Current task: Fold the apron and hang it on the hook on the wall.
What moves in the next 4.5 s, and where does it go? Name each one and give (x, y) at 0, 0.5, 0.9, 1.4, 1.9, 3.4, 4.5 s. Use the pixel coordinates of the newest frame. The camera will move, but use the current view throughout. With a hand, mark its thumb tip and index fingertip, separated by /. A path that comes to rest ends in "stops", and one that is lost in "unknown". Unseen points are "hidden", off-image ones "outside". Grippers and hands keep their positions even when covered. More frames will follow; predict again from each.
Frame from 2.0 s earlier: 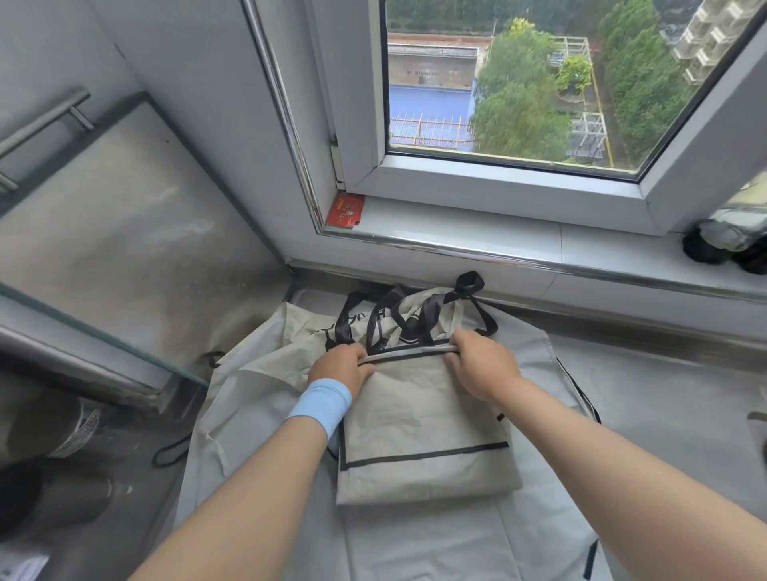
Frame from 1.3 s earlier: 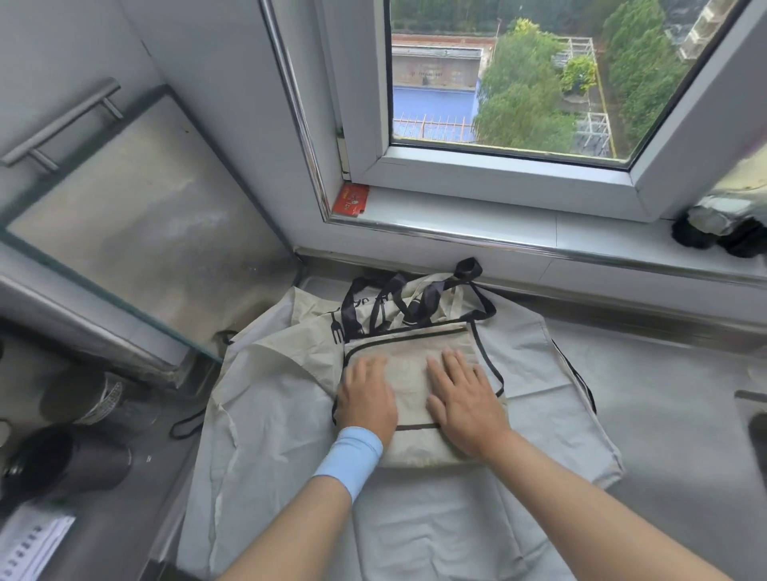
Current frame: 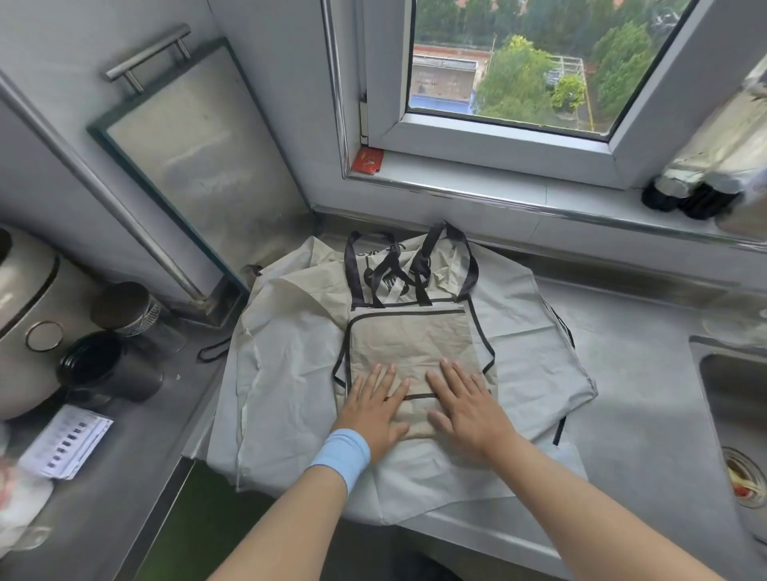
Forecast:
beige bear-print apron with black straps: (413, 359) (416, 358) (416, 369) (419, 355) (412, 342) (416, 343) (413, 334)
left hand: (407, 420)/(407, 374) (402, 446)/(412, 383) (375, 400)/(388, 404) (380, 335)/(373, 337) (416, 360)/(412, 348) (394, 395)/(394, 360) (404, 379)/(417, 357)
right hand: (431, 408)/(431, 368) (441, 425)/(431, 408) (442, 416)/(446, 399) (448, 344)/(463, 340) (453, 324)/(453, 315) (435, 379)/(437, 374) (435, 337)/(429, 324)

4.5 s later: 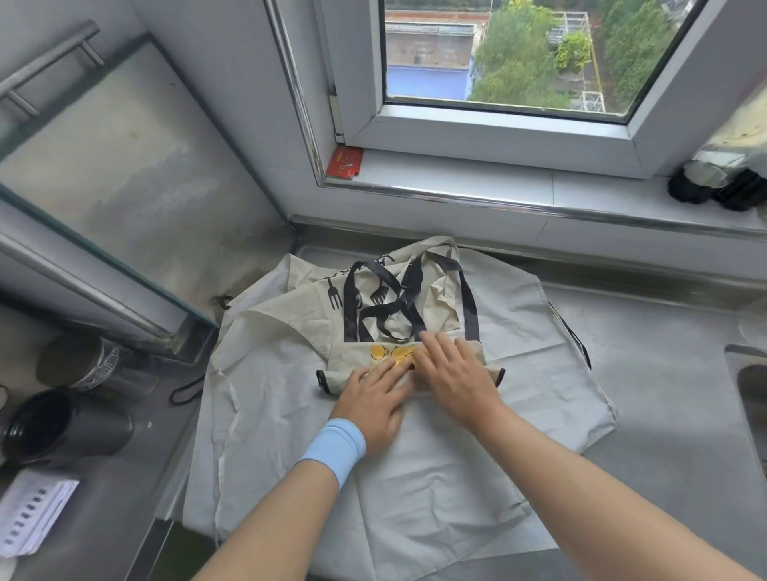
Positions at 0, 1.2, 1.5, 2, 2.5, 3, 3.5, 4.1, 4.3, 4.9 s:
beige bear-print apron with black straps: (405, 363) (397, 353) (404, 347) (404, 351) (395, 336) (362, 315) (304, 266) (246, 266) (204, 250) (173, 136)
left hand: (396, 417)/(411, 388) (360, 349)/(359, 349) (392, 369)/(404, 354) (383, 362)/(388, 335) (372, 348)/(384, 331) (347, 336)/(338, 333) (303, 283)/(321, 279) (255, 306)/(251, 237) (219, 292)/(247, 219) (219, 190)/(229, 136)
right hand: (430, 367)/(423, 350) (425, 338)/(438, 335) (423, 345)/(412, 334) (423, 364)/(420, 342) (409, 331)/(419, 336) (394, 316)/(394, 302) (342, 281)/(319, 192) (291, 204)/(253, 200) (242, 188)/(205, 209) (94, 122)/(185, 138)

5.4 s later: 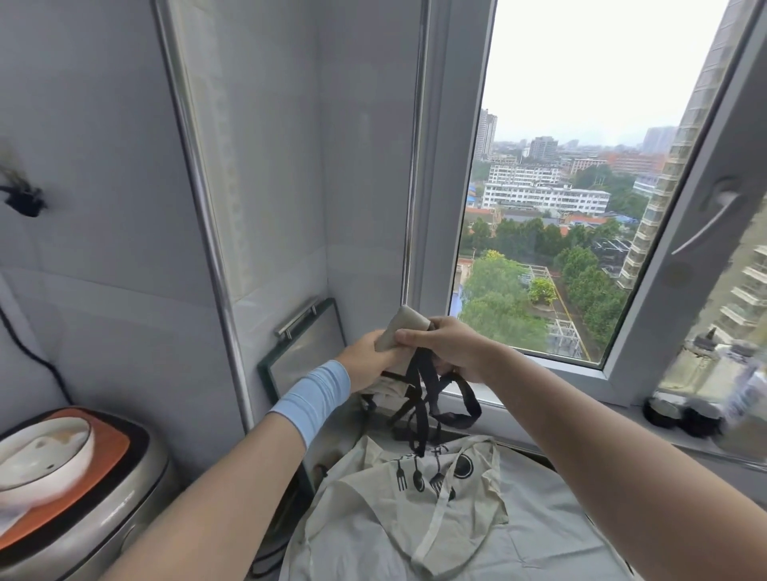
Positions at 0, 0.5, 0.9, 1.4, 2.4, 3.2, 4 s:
beige bear-print apron with black straps: (401, 347) (366, 327) (394, 331) (361, 329) (432, 522) (428, 577) outside
left hand: (413, 344)/(408, 342) (380, 318)/(371, 316) (402, 326)/(401, 325) (377, 322)/(368, 324) (439, 512)/(415, 496) (406, 568)/(428, 539) outside/(398, 572)
right hand: (395, 337)/(405, 344) (453, 365)/(451, 365) (423, 342)/(420, 325) (445, 376)/(447, 387) (511, 525)/(516, 531) outside/(459, 576) outside

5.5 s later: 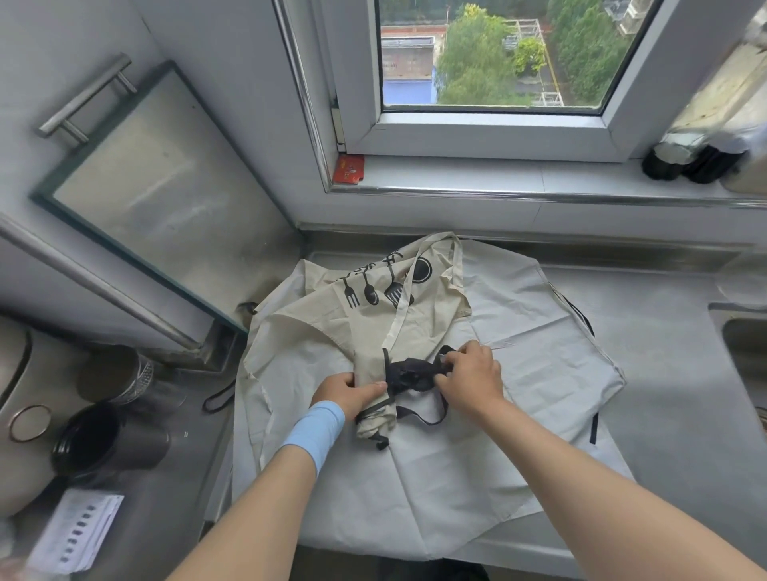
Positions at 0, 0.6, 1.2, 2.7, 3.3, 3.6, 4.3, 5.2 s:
beige bear-print apron with black straps: (381, 393) (372, 397) (349, 405) (335, 406) (361, 409) (356, 397) (276, 225) outside
left hand: (385, 382)/(374, 389) (375, 381)/(342, 401) (320, 417)/(339, 408) (314, 396)/(314, 402) (342, 406)/(332, 375) (346, 403)/(328, 391) (260, 233)/(273, 203) unknown
right hand: (437, 373)/(443, 364) (375, 351)/(374, 372) (335, 400)/(337, 401) (318, 399)/(324, 400) (360, 395)/(362, 409) (356, 385)/(370, 396) (278, 63)/(291, 94) unknown

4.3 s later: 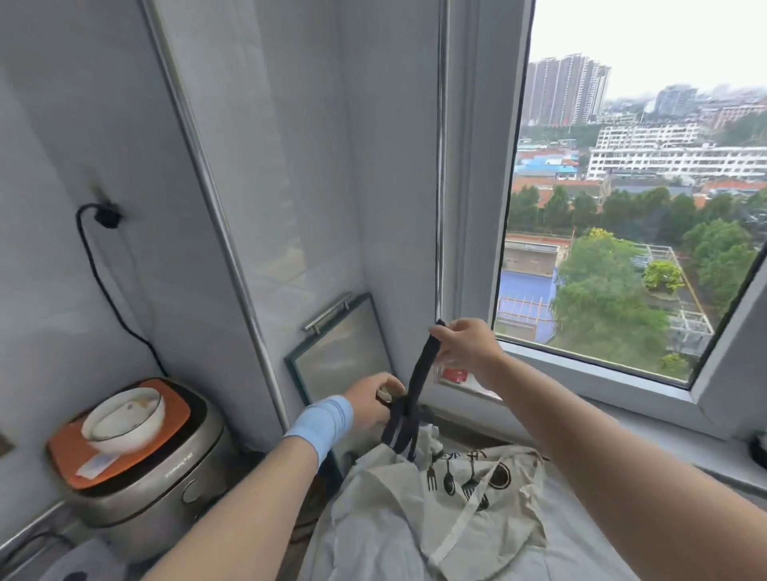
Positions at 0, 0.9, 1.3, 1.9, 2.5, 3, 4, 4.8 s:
beige bear-print apron with black straps: (403, 413) (373, 167) (377, 91) (399, 17) (381, 81) (376, 106) (389, 124) (389, 136)
left hand: (391, 414)/(404, 397) (349, 93)/(355, 131) (357, 46)/(364, 37) outside (346, 43)/(355, 54) (352, 85)/(360, 92) (380, 131)/(383, 121) (380, 141)/(373, 113)
right hand: (432, 330)/(434, 344) (366, 102)/(364, 115) (366, 16)/(375, 38) outside (385, 27)/(391, 63) (366, 69)/(385, 96) (400, 129)/(402, 99) (406, 145)/(407, 116)

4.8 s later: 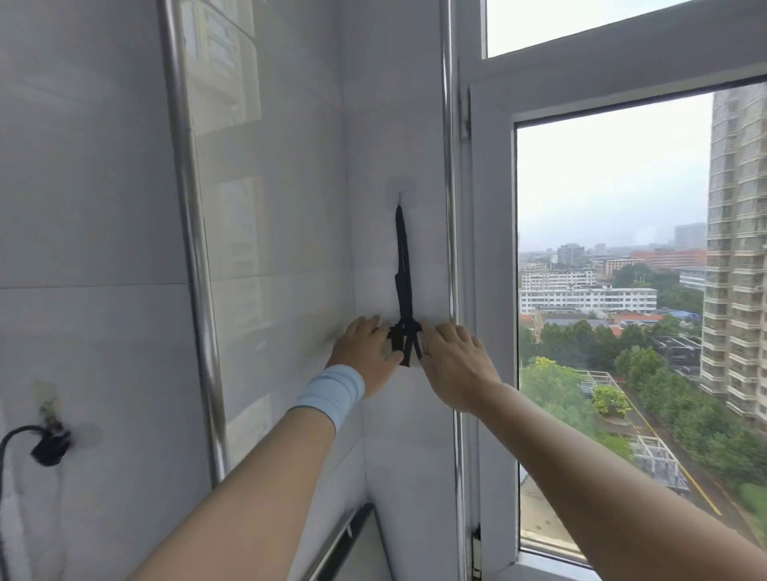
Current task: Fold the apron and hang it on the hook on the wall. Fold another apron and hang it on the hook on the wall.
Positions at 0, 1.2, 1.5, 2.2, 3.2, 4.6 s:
left hand: (398, 348)/(386, 318) outside outside outside outside outside
right hand: (427, 353)/(424, 323) outside outside outside outside outside

